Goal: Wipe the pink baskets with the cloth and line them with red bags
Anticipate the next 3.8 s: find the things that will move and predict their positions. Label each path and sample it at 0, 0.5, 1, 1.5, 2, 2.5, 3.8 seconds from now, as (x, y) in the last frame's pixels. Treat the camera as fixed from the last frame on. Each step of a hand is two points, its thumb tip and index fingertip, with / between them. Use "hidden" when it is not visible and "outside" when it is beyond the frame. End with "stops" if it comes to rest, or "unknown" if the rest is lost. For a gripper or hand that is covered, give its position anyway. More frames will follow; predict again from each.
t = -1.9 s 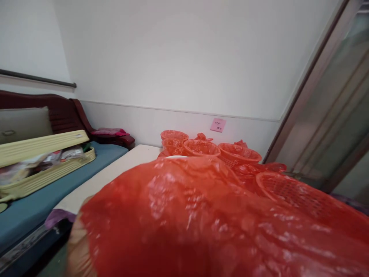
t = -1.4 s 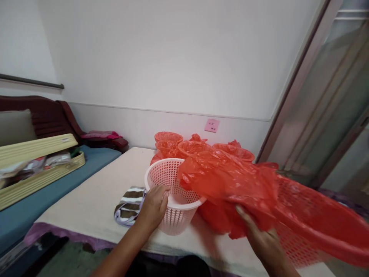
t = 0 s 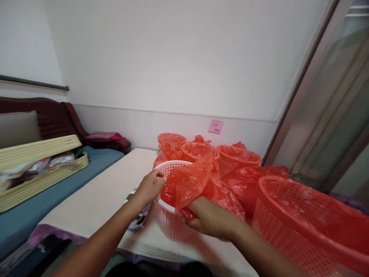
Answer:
pale pink plastic basket: (176, 202) (184, 202) stops
red plastic bag: (190, 185) (188, 184) (187, 175) (187, 179) (186, 183) (186, 186) (183, 185)
left hand: (166, 177)/(167, 176) (178, 176)/(176, 174) (175, 182)/(172, 181) (170, 182)/(169, 184) (172, 184)/(182, 181) (187, 171)/(194, 164) (173, 212)/(165, 209)
right hand: (189, 217)/(179, 213) (201, 191)/(192, 199) (210, 174)/(205, 177) (209, 172)/(206, 175) (197, 194)/(190, 197) (196, 196)/(191, 203) (214, 200)/(204, 194)

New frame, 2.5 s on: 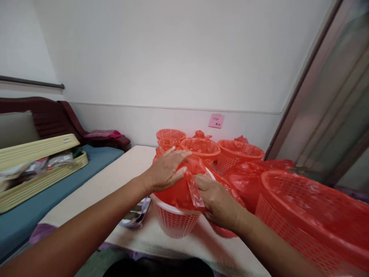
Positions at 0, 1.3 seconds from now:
left hand: (183, 168)/(190, 161) (169, 212)/(161, 209)
right hand: (192, 195)/(186, 203) (213, 197)/(202, 191)

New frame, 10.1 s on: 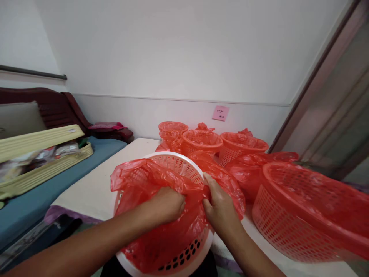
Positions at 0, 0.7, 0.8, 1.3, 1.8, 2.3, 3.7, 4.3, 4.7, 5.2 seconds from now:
red plastic bag: (161, 214) (156, 213) (156, 212) (157, 211) (161, 209) (160, 209) (164, 205) (165, 210) (168, 213) (168, 215)
right hand: (209, 197)/(204, 174) (207, 198)/(201, 172) (207, 198)/(201, 172) (208, 199)/(201, 172) (209, 194)/(202, 172) (207, 179)/(208, 183) (210, 178)/(209, 180) (181, 164)/(180, 161) (189, 165)/(187, 166) (188, 167)/(186, 166)

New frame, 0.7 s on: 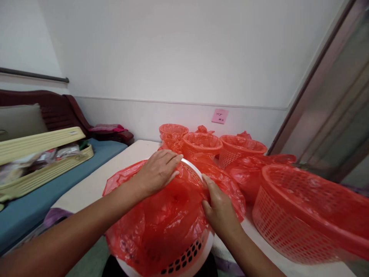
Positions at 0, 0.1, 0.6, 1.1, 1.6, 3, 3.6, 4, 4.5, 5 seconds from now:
pale pink plastic basket: (165, 217) (165, 217) (162, 218) (164, 218) (164, 218) (167, 217) (168, 217) (172, 219) stops
red plastic bag: (160, 213) (159, 213) (160, 211) (163, 210) (163, 210) (166, 207) (167, 211) (171, 213) (171, 216) (168, 214)
left hand: (177, 170)/(182, 160) (177, 169)/(179, 164) (175, 158)/(169, 161) (175, 156)/(172, 159) (176, 155)/(170, 159) (174, 152)/(170, 154) (178, 152)/(173, 156) (166, 157)/(161, 162) (159, 167)/(154, 174) (153, 158)/(145, 163)
right hand: (208, 199)/(202, 174) (208, 199)/(202, 174) (209, 201)/(203, 174) (210, 195)/(203, 174) (209, 180)/(209, 184) (211, 180)/(210, 182) (182, 166)/(182, 163) (190, 167)/(188, 168) (189, 169)/(188, 168) (187, 169)/(186, 167)

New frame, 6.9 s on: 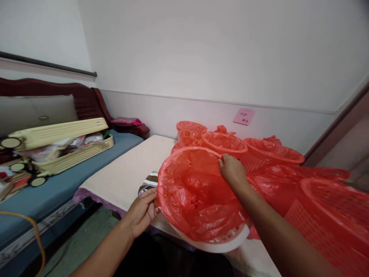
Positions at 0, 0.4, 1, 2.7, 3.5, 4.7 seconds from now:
pale pink plastic basket: (201, 200) (199, 190) (195, 182) stops
red plastic bag: (199, 194) (198, 183) (197, 173) (193, 171) (193, 172) (195, 174)
left hand: (161, 192)/(164, 189) (163, 182)/(164, 182) (157, 174)/(161, 176) (159, 177)/(160, 176) (162, 186)/(161, 185) (163, 186)/(164, 186)
right hand: (221, 160)/(221, 162) (218, 158)/(219, 161) (217, 160)/(221, 163) (231, 183)/(232, 185) (224, 195)/(223, 193) (227, 202)/(226, 203)

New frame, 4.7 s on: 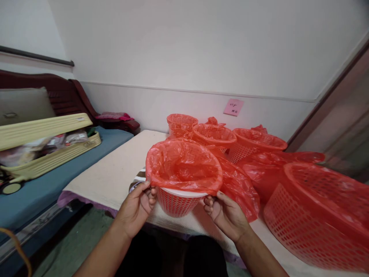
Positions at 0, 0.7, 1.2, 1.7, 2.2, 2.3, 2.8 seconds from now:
pale pink plastic basket: (183, 177) (183, 177) (179, 177) (180, 178) (183, 180) (182, 179) (175, 180)
red plastic bag: (184, 167) (184, 169) (181, 167) (182, 169) (185, 170) (183, 170) (177, 171)
left hand: (151, 182)/(151, 182) (147, 187)/(147, 186) (143, 188)/(148, 189) (158, 188)/(158, 187) (159, 196)/(156, 199) (156, 197)/(155, 200) (153, 190)/(152, 194)
right hand: (216, 192)/(216, 193) (217, 196)/(218, 197) (182, 196)/(179, 185) (186, 198)/(183, 198) (190, 203)/(186, 204) (190, 200)/(188, 203) (197, 199)/(192, 189)

